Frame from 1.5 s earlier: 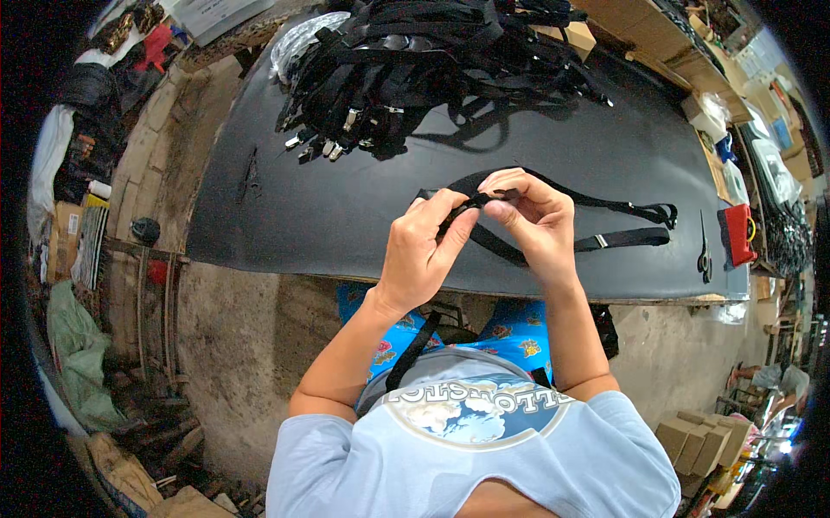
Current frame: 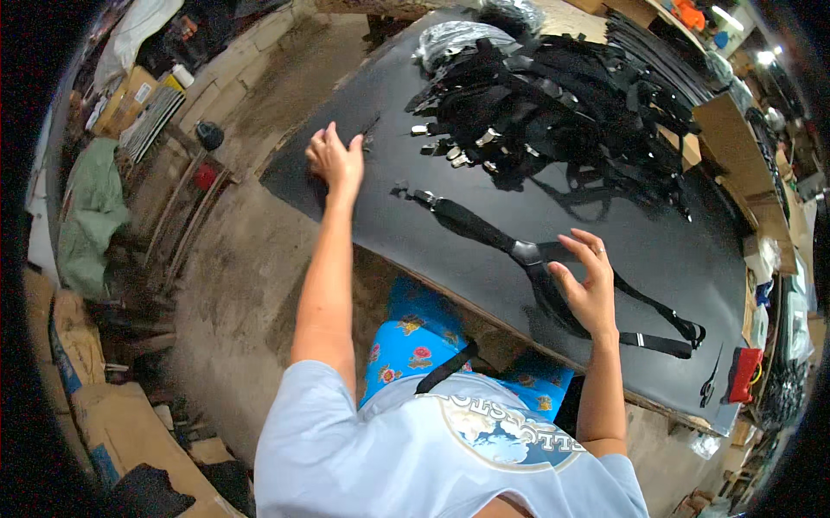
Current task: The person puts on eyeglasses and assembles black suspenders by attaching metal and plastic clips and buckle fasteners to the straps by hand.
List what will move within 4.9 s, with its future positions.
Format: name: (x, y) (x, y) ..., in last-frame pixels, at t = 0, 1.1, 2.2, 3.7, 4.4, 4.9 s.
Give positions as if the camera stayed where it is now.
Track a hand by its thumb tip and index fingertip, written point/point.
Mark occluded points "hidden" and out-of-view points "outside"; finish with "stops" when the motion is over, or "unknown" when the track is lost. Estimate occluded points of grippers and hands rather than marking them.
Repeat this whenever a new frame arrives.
black Y-shaped suspenders: hidden hidden (662, 187) (669, 214) (674, 212) (676, 213)
small black plastic clip: hidden (618, 307) (650, 262) (644, 269) (659, 263) (647, 261)
left hand: (358, 139)/(338, 127) (507, 73)/(467, 71) (655, 145)/(664, 147) (659, 228)/(662, 230) (644, 247)/(646, 238) (651, 237)/(658, 211)
right hand: (552, 267)/(562, 239) (642, 281)/(617, 278) (664, 237)/(664, 227) (644, 268)/(652, 264) (655, 265)/(669, 260) (647, 269)/(655, 262)

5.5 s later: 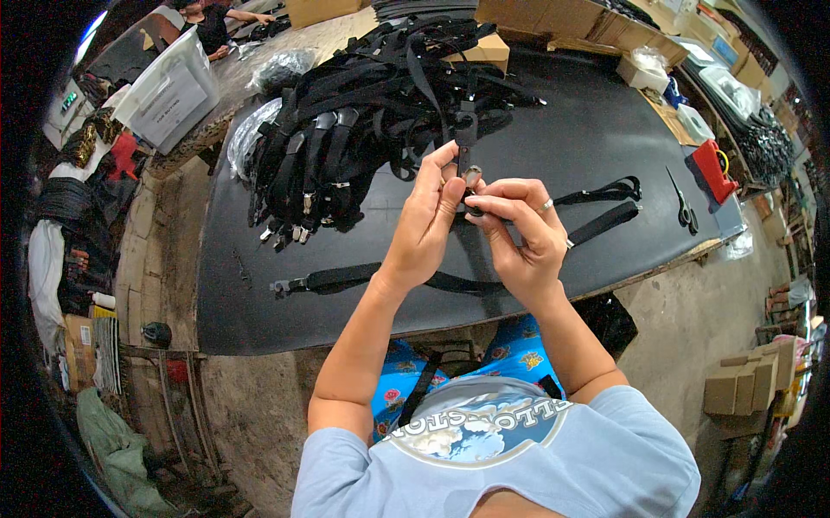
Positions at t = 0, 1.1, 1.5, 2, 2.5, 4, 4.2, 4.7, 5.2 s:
black Y-shaped suspenders: (466, 127) (442, 158) (431, 171) (430, 173) (431, 173) (430, 180) (430, 186) (435, 194) (439, 197)
small black plastic clip: (472, 208) (500, 179) (512, 184) (508, 202) (513, 210) (513, 227) (511, 234) (519, 228) (519, 238)
left hand: (461, 181)/(457, 146) (476, 218)/(472, 195) (476, 221)/(474, 198) (475, 233)/(469, 218) (480, 239)/(477, 225) (482, 252)/(483, 231) (486, 260)/(486, 230) (493, 264)/(487, 243) (493, 265)/(486, 254)
right hand: (478, 212)/(476, 200) (485, 183)/(482, 185) (504, 180)/(495, 180) (499, 201)/(490, 203) (502, 209)/(492, 212) (502, 234)/(495, 226) (503, 235)/(496, 232) (510, 231)/(503, 228) (508, 242)/(502, 239)

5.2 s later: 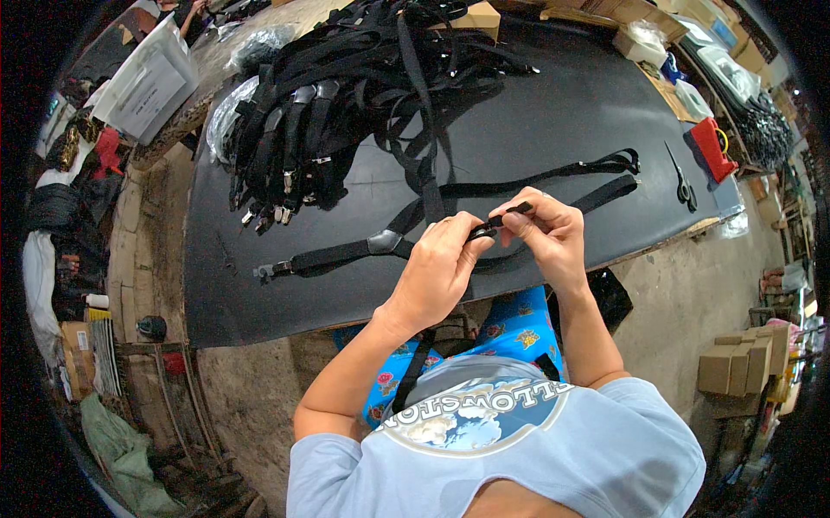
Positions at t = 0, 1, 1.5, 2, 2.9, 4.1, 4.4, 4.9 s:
black Y-shaped suspenders: (425, 170) (423, 171) (421, 174) (417, 171) (419, 144) (373, 154) (409, 208) (387, 214)
small black plastic clip: (514, 212) (516, 229) (509, 234) (510, 230) hidden (211, 235) (225, 236) (249, 237)
left hand: (485, 242)/(477, 230) (489, 253)/(486, 237) (487, 253)/(484, 236) (483, 252)/(485, 228) (408, 215)/(406, 198) (231, 208)/(238, 206) (266, 219)/(245, 218) (304, 159)/(298, 158)
right hand: (501, 218)/(495, 213) (512, 243)/(503, 223) (512, 242)/(501, 229) (510, 237)/(503, 223) (469, 201)/(496, 118) (609, 58)/(594, 53) (600, 110)/(598, 114) (592, 158)/(594, 142)

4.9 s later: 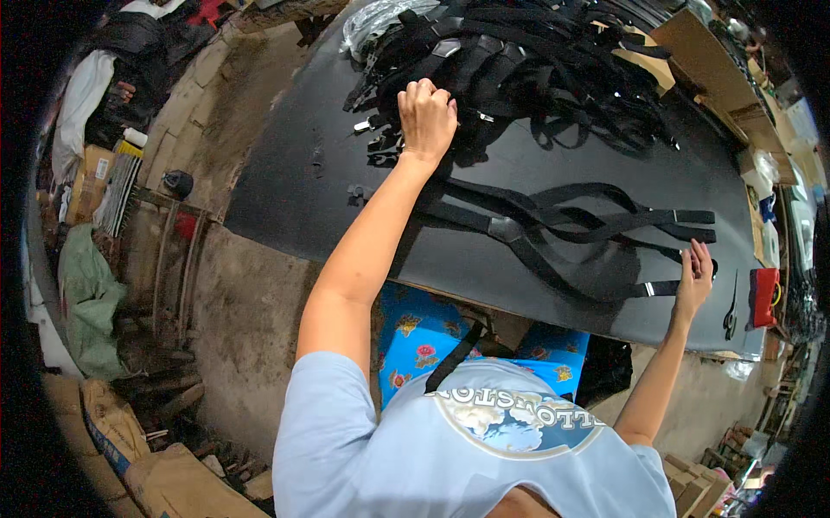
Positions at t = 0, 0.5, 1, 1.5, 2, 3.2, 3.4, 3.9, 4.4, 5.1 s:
black Y-shaped suspenders: (506, 231) (506, 231) (506, 231) (506, 231) (506, 231) (506, 231) (506, 231) (582, 260) (553, 260) (545, 256)
black Y-shaped suspenders: (521, 205) (521, 205) (521, 205) (521, 205) (521, 205) (515, 164) (512, 160) (497, 149) stops
small black plastic clip: (360, 147) (378, 159) (378, 159) (378, 159) hidden hidden hidden hidden hidden hidden
left hand: (452, 102)/(447, 97) (430, 105)/(426, 106) (236, 253)/(210, 238) (435, 221)/(441, 199) (490, 251)/(506, 223) (516, 149)/(523, 127) (492, 161)/(522, 126) (517, 229)/(536, 215) (611, 317)/(626, 291) (629, 319)/(639, 305)
right hand: (687, 251)/(694, 239) (677, 265)/(681, 253) (669, 265)/(673, 252) (632, 307)/(638, 290) (660, 298)/(664, 280) (667, 276)/(673, 272) (677, 253)/(682, 243) (689, 273)/(689, 258) (640, 305)/(640, 310) (645, 307)/(634, 313)

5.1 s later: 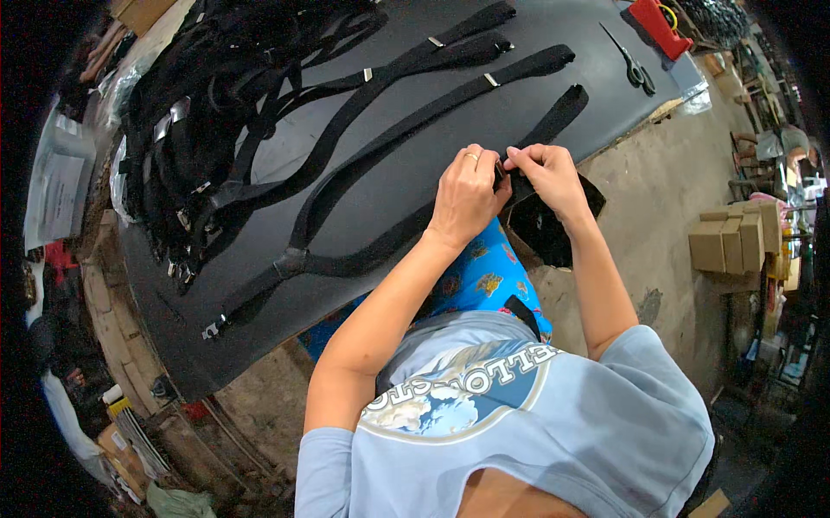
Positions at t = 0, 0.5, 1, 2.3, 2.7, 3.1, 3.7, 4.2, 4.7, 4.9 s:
black Y-shaped suspenders: (293, 262) (293, 258) (310, 261) (289, 259) (290, 255) (290, 259) (290, 256) stops
left hand: (503, 179)/(496, 160) (510, 182)/(504, 163) (497, 171)/(487, 151) (395, 225)/(382, 210) (389, 227)/(378, 211) (275, 220)/(271, 192) (394, 254)/(385, 225) (389, 237)/(377, 238) (391, 238)/(389, 227) (391, 234)/(386, 226)
right hand: (510, 151)/(509, 165) (515, 155)/(515, 168) (507, 172)/(497, 145) (540, 153)/(526, 134) (537, 164)/(526, 139) (448, 188)/(423, 166) (405, 239)/(398, 219) (397, 233)/(402, 227) (461, 123)/(429, 122) (494, 94)/(466, 98)

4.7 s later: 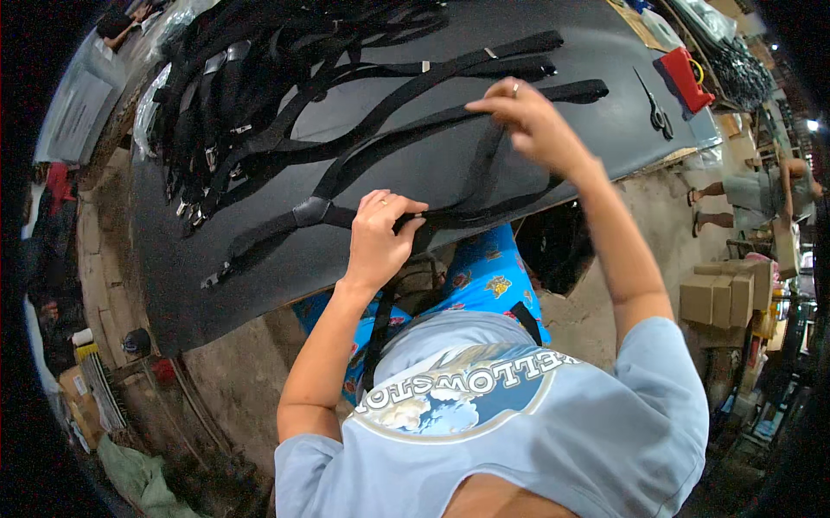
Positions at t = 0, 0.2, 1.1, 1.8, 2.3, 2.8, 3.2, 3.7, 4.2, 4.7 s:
left hand: (419, 220)/(421, 208) (420, 217)/(418, 207) (409, 215)/(411, 208) (418, 206)/(407, 208) (416, 203)/(411, 194) (566, 202)/(575, 149) (567, 204)/(576, 154) (576, 206)/(581, 156) (517, 107)/(512, 81) (525, 110)/(522, 91)
right hand: (505, 128)/(478, 120) (534, 112)/(510, 109) (585, 143)/(594, 149) (422, 262)/(429, 196) (548, 183)/(573, 141) (595, 158)/(598, 128) (596, 153)/(594, 143) (611, 164)/(601, 147) (545, 89)/(545, 88) (529, 89)/(529, 99)

